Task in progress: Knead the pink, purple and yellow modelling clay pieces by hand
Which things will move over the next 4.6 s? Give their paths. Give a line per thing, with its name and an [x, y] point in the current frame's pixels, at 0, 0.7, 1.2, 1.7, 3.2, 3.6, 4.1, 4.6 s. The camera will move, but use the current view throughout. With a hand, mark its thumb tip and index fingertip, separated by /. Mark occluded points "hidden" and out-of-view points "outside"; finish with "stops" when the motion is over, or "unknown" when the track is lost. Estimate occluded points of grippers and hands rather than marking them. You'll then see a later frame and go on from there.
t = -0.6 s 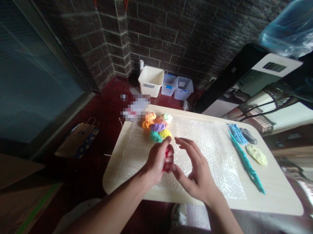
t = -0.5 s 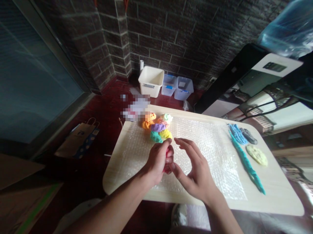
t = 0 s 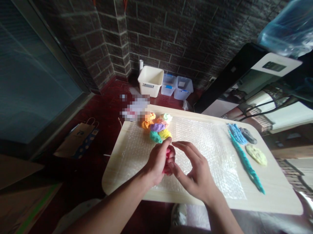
pink modelling clay: [169, 157] [180, 150] [178, 151] [177, 151] [179, 150] [177, 152] stops
left hand: [173, 136]/[169, 155] [186, 148]/[187, 145] [190, 154]/[188, 150] [188, 153]/[179, 140] [185, 147]/[185, 147] [187, 154]/[184, 150] [182, 154]/[184, 153] [180, 155]/[181, 151]
right hand: [171, 164]/[170, 145] [180, 159]/[180, 140] [180, 153]/[179, 143] [181, 153]/[179, 145] [184, 154]/[182, 141] [187, 152]/[185, 145] [185, 156]/[177, 147] [179, 158]/[174, 141]

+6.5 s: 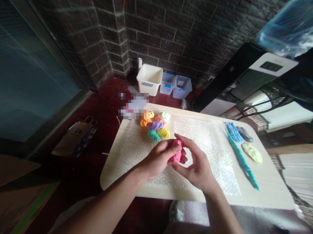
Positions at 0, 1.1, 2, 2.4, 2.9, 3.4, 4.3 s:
pink modelling clay: [177, 151] [170, 155] [175, 148] [176, 149] [179, 144] [180, 142] [195, 143]
left hand: [184, 144]/[179, 155] [181, 153]/[167, 161] [185, 147]/[187, 144] [186, 153]/[179, 132] [184, 147]/[183, 142] [181, 143]/[179, 135] [184, 144]/[178, 138]
right hand: [171, 161]/[177, 136] [196, 146]/[185, 138] [183, 145]/[182, 138] [183, 146]/[181, 142] [185, 146]/[183, 141] [187, 146]/[186, 134] [190, 142]/[188, 139]

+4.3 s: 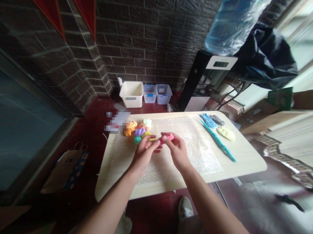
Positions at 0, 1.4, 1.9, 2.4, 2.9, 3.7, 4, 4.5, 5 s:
pink modelling clay: [168, 137] [200, 178] [196, 196] [189, 223] outside [188, 173] [183, 166] [181, 165] [179, 165]
left hand: [160, 140]/[157, 138] [139, 199]/[140, 197] outside outside outside [179, 163]/[178, 158] [174, 158]/[174, 154] [176, 162]/[172, 155] [172, 158]/[169, 148]
right hand: [163, 137]/[163, 136] [180, 154]/[180, 151] [204, 166]/[198, 160] unknown

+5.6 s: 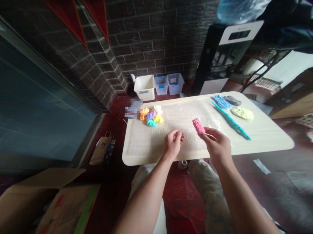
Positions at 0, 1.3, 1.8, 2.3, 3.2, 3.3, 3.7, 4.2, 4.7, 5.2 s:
pink modelling clay: [199, 127] hidden hidden [237, 118] stops
purple modelling clay: [151, 115] [151, 115] [151, 115] [151, 115] [151, 115] [150, 116] [152, 111] [164, 114] [179, 124] [191, 125]
bright yellow modelling clay: [158, 120] [158, 120] [158, 120] [158, 120] [158, 120] [158, 120] [157, 116] [159, 121] [170, 129] [161, 120]
left hand: [182, 131]/[184, 136] [182, 134]/[184, 139] [178, 134]/[183, 139] [171, 134]/[175, 139] [163, 132]/[167, 137] [163, 132]/[167, 137] [162, 132]/[167, 136] [165, 130]/[165, 128] [173, 128]/[171, 123] [163, 122]/[161, 114]

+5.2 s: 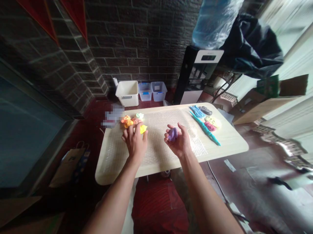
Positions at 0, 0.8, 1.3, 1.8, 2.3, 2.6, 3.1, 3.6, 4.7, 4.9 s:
purple modelling clay: [172, 135] [170, 139] [168, 135] [158, 141] [157, 135] [160, 134] [148, 139] [150, 144] [154, 140] [153, 140]
left hand: [145, 132]/[143, 124] [156, 136]/[156, 133] [152, 138]/[156, 137] [142, 136]/[149, 136] [146, 135]/[153, 135] [161, 135]/[160, 130] [150, 136]/[150, 133] [156, 138]/[151, 150] [156, 142]/[156, 145] [158, 142]/[153, 135]
right hand: [177, 123]/[170, 127] [171, 123]/[171, 136] [155, 128]/[162, 143] [144, 135]/[148, 146] [149, 138]/[151, 136] [156, 140]/[160, 129] [164, 129]/[162, 124] [160, 131]/[158, 130] [149, 143]/[148, 139] [153, 137]/[153, 136]

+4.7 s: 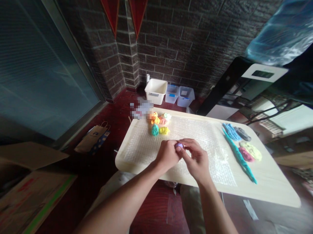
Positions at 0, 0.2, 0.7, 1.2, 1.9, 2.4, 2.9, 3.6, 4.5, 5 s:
purple modelling clay: [179, 146] [178, 146] [179, 145] [180, 140] [171, 144] [168, 139] [174, 142] [180, 146] [179, 143] [183, 145]
left hand: [182, 149]/[181, 152] [183, 150]/[181, 141] [184, 148]/[183, 137] [183, 140]/[183, 139] [174, 131]/[171, 141] [178, 134]/[173, 146] [172, 131]/[177, 137] [181, 135]/[181, 150] [171, 132]/[177, 133] [180, 140]/[180, 131]
right hand: [178, 148]/[177, 143] [182, 144]/[181, 142] [185, 141]/[184, 139] [188, 140]/[188, 141] [175, 147]/[173, 145] [183, 143]/[178, 146] [185, 140]/[181, 139] [180, 142]/[176, 140] [176, 146]/[179, 134] [176, 149]/[178, 145]

